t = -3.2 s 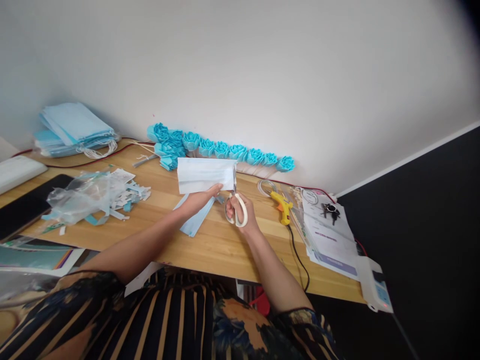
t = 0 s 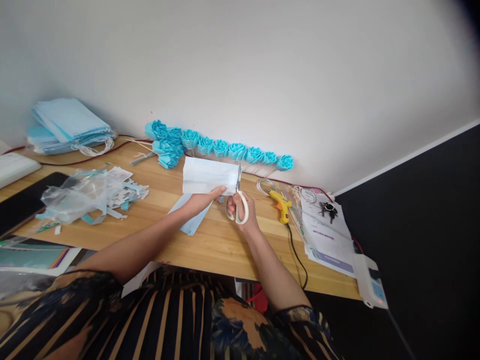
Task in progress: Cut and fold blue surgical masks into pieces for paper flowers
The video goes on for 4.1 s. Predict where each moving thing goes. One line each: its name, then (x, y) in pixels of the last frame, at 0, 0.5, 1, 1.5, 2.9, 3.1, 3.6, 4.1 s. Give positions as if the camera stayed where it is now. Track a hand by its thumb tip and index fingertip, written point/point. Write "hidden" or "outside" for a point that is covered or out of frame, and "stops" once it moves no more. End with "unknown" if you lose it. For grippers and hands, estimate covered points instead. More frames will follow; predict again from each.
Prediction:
pale blue-white surgical mask: (211, 176) (207, 165) (207, 167) (188, 161) (224, 175) (226, 177) (227, 169) (224, 175)
white-handled scissors: (239, 199) (240, 197) (237, 198) (230, 200) (246, 196) (244, 198) (255, 196) (251, 194)
left hand: (226, 187)/(219, 197) (220, 183)/(213, 190) (216, 173)/(215, 173) (202, 161)/(200, 159) (225, 187)/(230, 185) (230, 196)/(232, 191) (227, 191)/(225, 195) (226, 191)/(227, 193)
right hand: (234, 191)/(232, 201) (235, 192)/(230, 185) (234, 192)/(227, 190) (227, 197)/(218, 193) (232, 195)/(235, 185) (228, 198)/(234, 187) (242, 190)/(244, 183) (248, 187)/(237, 187)

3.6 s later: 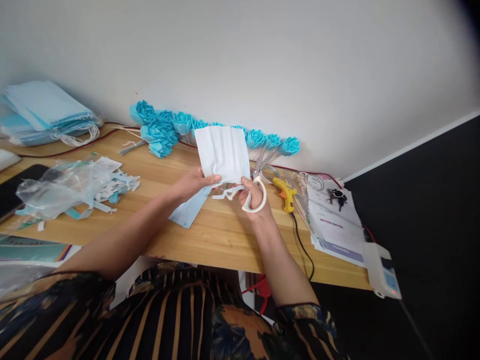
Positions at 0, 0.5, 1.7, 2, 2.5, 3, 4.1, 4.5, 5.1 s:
pale blue-white surgical mask: (223, 154) (220, 161) (224, 165) (221, 168) (220, 167) (222, 167) (225, 174) (229, 186) (221, 181)
white-handled scissors: (256, 183) (251, 181) (249, 185) (247, 181) (246, 184) (249, 184) (259, 178) stops
left hand: (223, 178)/(222, 183) (222, 178)/(224, 182) (222, 183)/(209, 190) (224, 181)/(217, 184) (226, 184)/(219, 186) (221, 190)/(209, 194) (218, 200)/(221, 193) (223, 204)/(227, 198) (211, 156)/(210, 168)
right hand: (241, 177)/(243, 170) (247, 173)/(235, 174) (235, 180)/(236, 183) (240, 175)/(234, 175) (230, 181)/(234, 176) (232, 182)/(237, 182) (252, 172)/(246, 167) (242, 178)/(247, 169) (243, 177)/(248, 172)

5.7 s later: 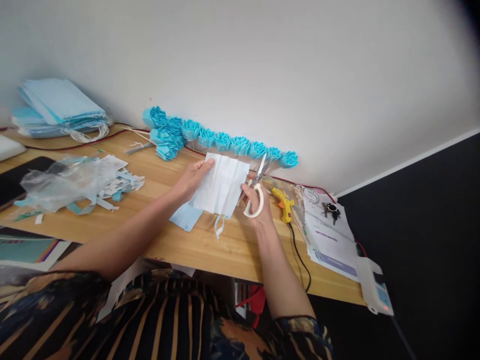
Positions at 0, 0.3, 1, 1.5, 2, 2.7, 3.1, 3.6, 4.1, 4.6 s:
pale blue-white surgical mask: (221, 185) (221, 183) (226, 178) (223, 175) (224, 174) (224, 182) (229, 188) (223, 174) (219, 170) (207, 154)
white-handled scissors: (256, 188) (258, 188) (252, 189) (249, 190) (250, 190) (253, 189) (252, 191) (245, 192) (242, 193) (245, 190)
left hand: (215, 161)/(216, 171) (211, 157)/(212, 166) (226, 176)/(226, 174) (219, 162)/(225, 172) (229, 181)/(228, 176) (221, 169)/(218, 170) (226, 174)/(231, 175) (225, 177)/(225, 175) (229, 185)/(234, 180) (218, 168)/(214, 166)
right hand: (243, 185)/(245, 177) (246, 184)/(251, 176) (239, 186)/(242, 178) (235, 189)/(240, 179) (235, 188)/(239, 179) (240, 186)/(245, 179) (238, 187)/(244, 181) (233, 188)/(235, 179) (227, 192)/(232, 181) (236, 187)/(235, 179)

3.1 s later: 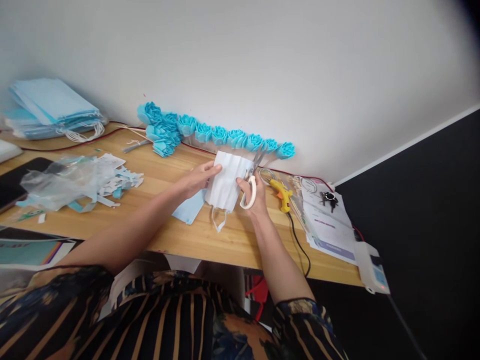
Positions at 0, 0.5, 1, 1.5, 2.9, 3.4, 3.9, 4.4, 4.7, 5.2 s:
pale blue-white surgical mask: (228, 180) (221, 166) (217, 163) (204, 147) (204, 147) (201, 145) stops
white-handled scissors: (251, 182) (244, 183) (241, 185) (244, 181) (228, 185) stops
left hand: (224, 166)/(229, 167) (223, 169)/(223, 168) (227, 177)/(232, 173) (216, 161)/(212, 160) (218, 160)/(210, 164) (215, 156)/(209, 158) (216, 160)/(212, 162) (216, 158)/(211, 160) stops
right hand: (237, 178)/(242, 173) (231, 180)/(233, 172) (226, 184)/(230, 173) (235, 178)/(233, 172) (224, 187)/(217, 182) (229, 185)/(215, 181) (226, 185)/(215, 180) stops

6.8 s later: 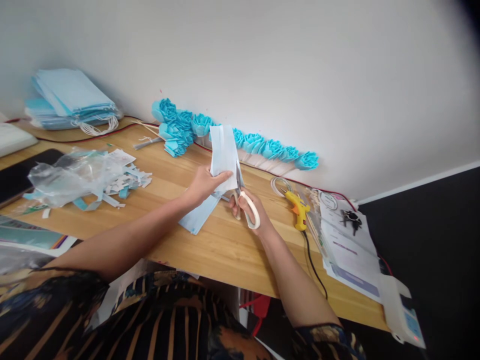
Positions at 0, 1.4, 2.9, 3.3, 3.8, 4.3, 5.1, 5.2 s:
pale blue-white surgical mask: (224, 157) (224, 156) (228, 165) (228, 165) (227, 165) (227, 165) (225, 172) (225, 172)

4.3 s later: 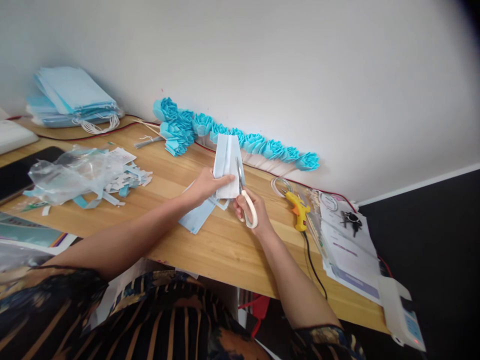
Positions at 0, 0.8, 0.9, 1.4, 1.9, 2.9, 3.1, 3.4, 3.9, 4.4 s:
pale blue-white surgical mask: (227, 165) (226, 172) (225, 172) (225, 173) (225, 173) (224, 172) (220, 173) (224, 179) stops
left hand: (237, 177)/(233, 178) (236, 174)/(230, 173) (236, 175)/(231, 175) (236, 175)/(231, 176) (234, 172)/(230, 175) (233, 168)/(230, 173) (231, 166)/(226, 166) (234, 172)/(229, 171) stops

